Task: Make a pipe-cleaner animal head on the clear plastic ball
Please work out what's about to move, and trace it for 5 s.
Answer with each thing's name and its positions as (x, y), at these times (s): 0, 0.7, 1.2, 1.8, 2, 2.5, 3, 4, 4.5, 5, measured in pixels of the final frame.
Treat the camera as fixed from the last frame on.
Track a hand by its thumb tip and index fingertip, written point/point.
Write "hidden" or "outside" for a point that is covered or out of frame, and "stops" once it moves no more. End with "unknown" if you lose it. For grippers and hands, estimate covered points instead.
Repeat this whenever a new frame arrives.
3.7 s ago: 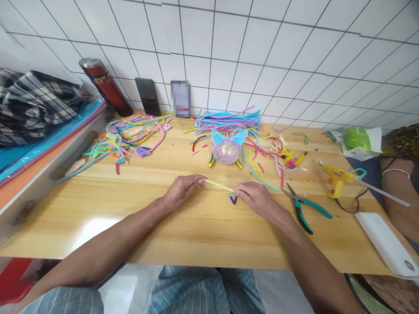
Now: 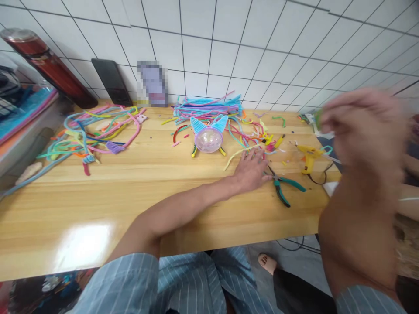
pale yellow pipe cleaner: (241, 152) (231, 158) stops
bundle of blue, purple and pink pipe cleaners: (208, 107) (208, 107) (203, 106) (202, 93) (201, 106) (199, 86) (201, 84) (202, 104) (202, 92) (203, 88)
left hand: (270, 177)/(266, 164) (244, 210)/(241, 202) (243, 209)/(240, 204) (244, 207)/(239, 204) stops
right hand: (329, 110)/(326, 107) (233, 114)/(231, 107) (223, 103)/(221, 99) (222, 96)/(223, 94) (216, 116)/(219, 102) (213, 97)/(224, 100) (214, 93)/(226, 97) (217, 112)/(223, 110) (216, 102)/(227, 103) (216, 99)/(227, 100)

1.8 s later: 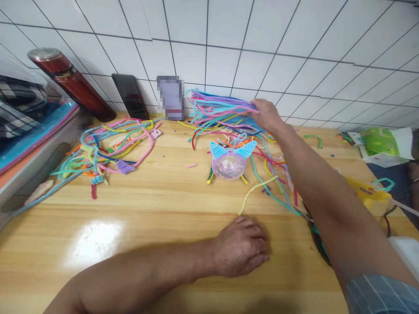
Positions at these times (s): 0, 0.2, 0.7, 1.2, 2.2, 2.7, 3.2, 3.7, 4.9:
bundle of blue, purple and pink pipe cleaners: (223, 107) (220, 121) (221, 101) (224, 98) (223, 119) (225, 107) (226, 103) (230, 101) (221, 125)
right hand: (245, 110)/(245, 107) (236, 131)/(240, 116) (235, 112)/(247, 115) (237, 108)/(250, 112) (238, 128)/(244, 125) (238, 118)/(251, 118) (239, 114)/(250, 115) (244, 112)/(255, 115) (243, 136)/(242, 120)

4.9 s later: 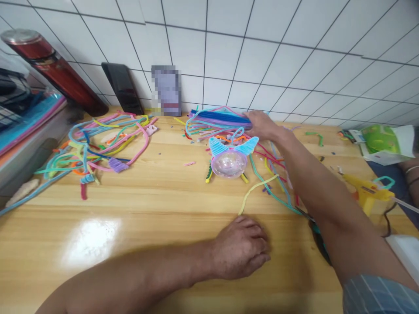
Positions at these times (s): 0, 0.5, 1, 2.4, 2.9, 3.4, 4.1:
bundle of blue, purple and pink pipe cleaners: (221, 121) (225, 122) (227, 122) (237, 119) (235, 113) (233, 117) (232, 117)
left hand: (273, 262)/(264, 252) (272, 262)/(262, 252) (272, 253)/(268, 248) (212, 129)/(215, 116) (208, 119)/(209, 113) (207, 122)/(210, 119) (215, 127)/(218, 117)
right hand: (243, 133)/(242, 116) (258, 117)/(256, 112) (263, 124)/(261, 119) (270, 127)/(268, 122) (259, 126)/(258, 125) (261, 126)/(259, 121) (270, 129)/(266, 126)

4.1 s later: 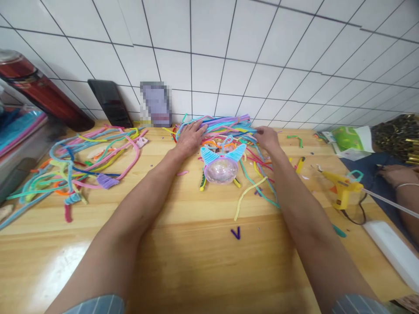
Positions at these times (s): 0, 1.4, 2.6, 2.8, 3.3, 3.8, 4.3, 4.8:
right hand: (255, 135)/(252, 132) (247, 136)/(244, 134) (250, 136)/(244, 136) (250, 137)/(246, 137) (251, 135)/(248, 134) (254, 133)/(251, 133) (255, 131)/(253, 132) (257, 131)/(254, 131)

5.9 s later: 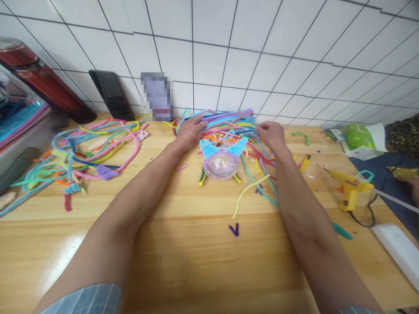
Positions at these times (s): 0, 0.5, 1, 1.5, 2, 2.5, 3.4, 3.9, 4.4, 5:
right hand: (257, 129)/(254, 130) (256, 129)/(254, 130) (255, 131)/(252, 132) (257, 127)/(254, 128) (258, 129)/(255, 130) (251, 134)/(249, 135) (254, 126)/(252, 132) (265, 120)/(261, 122) (266, 125)/(259, 123) (267, 125)/(262, 123)

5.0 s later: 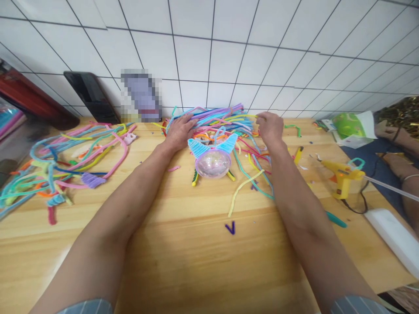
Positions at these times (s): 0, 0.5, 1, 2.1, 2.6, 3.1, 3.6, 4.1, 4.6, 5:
bundle of blue, purple and pink pipe cleaners: (212, 116) (212, 116) (212, 116) (211, 117) (198, 127) stops
bright yellow pipe cleaner: (238, 117) (233, 121) (234, 120) outside (226, 221) (227, 241) (223, 215) (235, 247) (199, 227) (204, 230)
long light blue pipe cleaner: hidden hidden hidden (339, 39) (184, 223) (202, 302) (204, 229) (209, 272) (209, 230) (202, 229)
left hand: (196, 128)/(199, 121) (196, 129)/(200, 120) (195, 129)/(198, 121) (178, 114)/(184, 117) outside/(175, 246) (195, 266)/(196, 262) (216, 226)/(211, 217) (209, 299)/(224, 250) (196, 228)/(203, 223) (199, 229)/(202, 225)
right hand: (259, 119)/(253, 117) (249, 123)/(245, 121) (252, 121)/(248, 122) outside (282, 272)/(274, 261) (275, 284)/(270, 272) (252, 253)/(249, 247) (254, 241)/(251, 236) outside/(169, 302) outside

